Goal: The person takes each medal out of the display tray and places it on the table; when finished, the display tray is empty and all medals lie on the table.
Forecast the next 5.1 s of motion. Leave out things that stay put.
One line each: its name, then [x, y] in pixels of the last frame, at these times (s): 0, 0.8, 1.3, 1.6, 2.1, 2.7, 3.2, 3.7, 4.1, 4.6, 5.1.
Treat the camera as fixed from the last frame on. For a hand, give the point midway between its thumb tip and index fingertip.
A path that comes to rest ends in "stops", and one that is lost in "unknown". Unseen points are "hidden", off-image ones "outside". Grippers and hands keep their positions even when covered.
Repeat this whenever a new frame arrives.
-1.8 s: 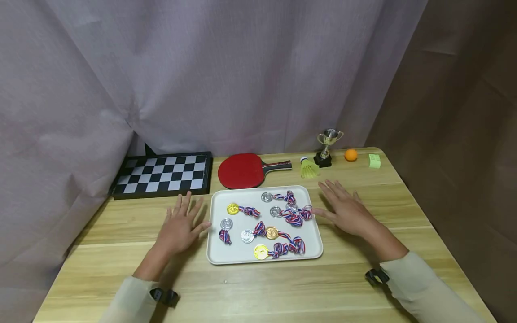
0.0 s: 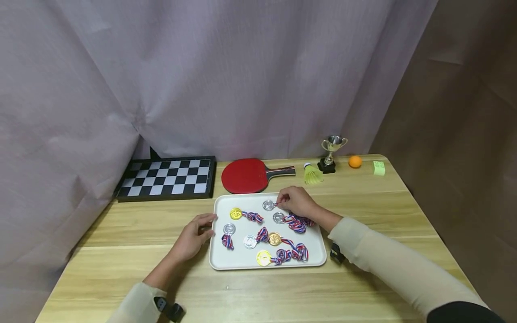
silver medal with striped ribbon: [269, 205] [283, 197] [312, 190] [324, 192] stops
silver medal with striped ribbon: [279, 217] [279, 217] [279, 217] [279, 217] [279, 217] [279, 217] [279, 217] [279, 217] [278, 218] [281, 215] [294, 199]
right hand: [287, 205] [295, 194] [325, 187] [335, 189] [338, 192] [337, 190] [315, 198] [286, 214] [287, 218] [289, 215] [301, 200]

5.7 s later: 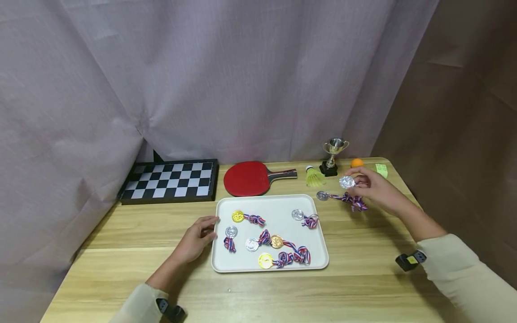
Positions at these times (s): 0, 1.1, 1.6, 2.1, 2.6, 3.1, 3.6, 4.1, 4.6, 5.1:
silver medal with striped ribbon: [347, 182] [359, 196] stops
silver medal with striped ribbon: [298, 214] [298, 214] [298, 214] [298, 214] [298, 214] [298, 214] [298, 215] [301, 214] [316, 200] [367, 186]
right hand: [353, 182] [366, 195] [368, 193] [364, 190] [329, 200] [308, 212] [306, 215] [309, 213] [324, 198] [375, 182]

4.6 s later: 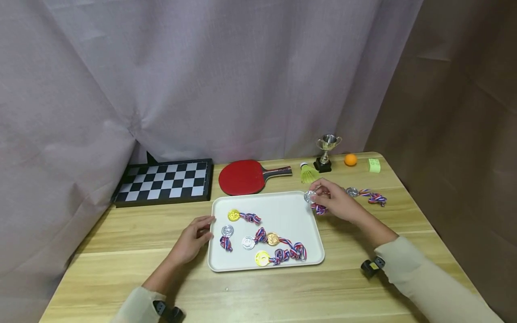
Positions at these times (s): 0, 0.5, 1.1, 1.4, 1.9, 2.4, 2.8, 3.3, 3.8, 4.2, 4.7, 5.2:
silver medal with striped ribbon: [310, 196] [360, 181] [383, 186] stops
bronze medal with striped ribbon: [273, 239] [273, 239] [273, 239] [273, 239] [273, 239] [273, 239] [273, 239] [273, 239] [273, 239] [273, 239] [276, 235] [291, 214]
right hand: [319, 194] [368, 177] [392, 184] [390, 185] [389, 184] [374, 179] [348, 186] [306, 208] [281, 235] [280, 239] [284, 234] [298, 213]

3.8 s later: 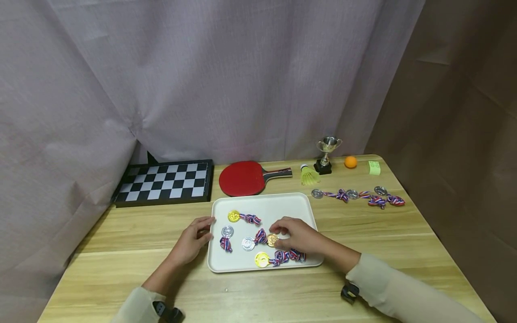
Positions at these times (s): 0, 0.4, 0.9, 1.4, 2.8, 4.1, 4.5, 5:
bronze medal with striped ribbon: [272, 240] [273, 240] [276, 236] [291, 216] [320, 208] stops
right hand: [281, 236] [280, 240] [284, 235] [299, 215] [327, 205] [288, 238] [270, 258] [270, 258]

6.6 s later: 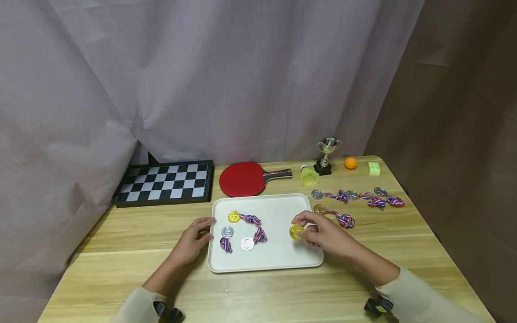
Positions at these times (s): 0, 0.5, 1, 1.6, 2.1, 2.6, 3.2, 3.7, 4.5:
gold medal with striped ribbon: [296, 231] [345, 211] [361, 212] stops
right hand: [304, 227] [351, 206] [367, 209] [366, 211] [367, 209] [357, 204] [300, 218] [258, 240] [258, 246]

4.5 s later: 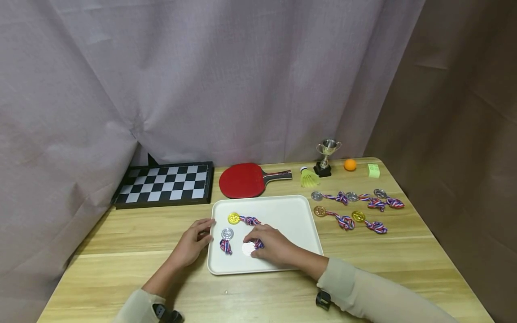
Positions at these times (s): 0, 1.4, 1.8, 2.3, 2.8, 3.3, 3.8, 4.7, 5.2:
silver medal with striped ribbon: [249, 249] [321, 229] [378, 214] [394, 219] stops
right hand: [257, 247] [327, 224] [384, 210] [401, 217] [401, 216] [400, 211] [367, 200] [256, 209] [242, 219]

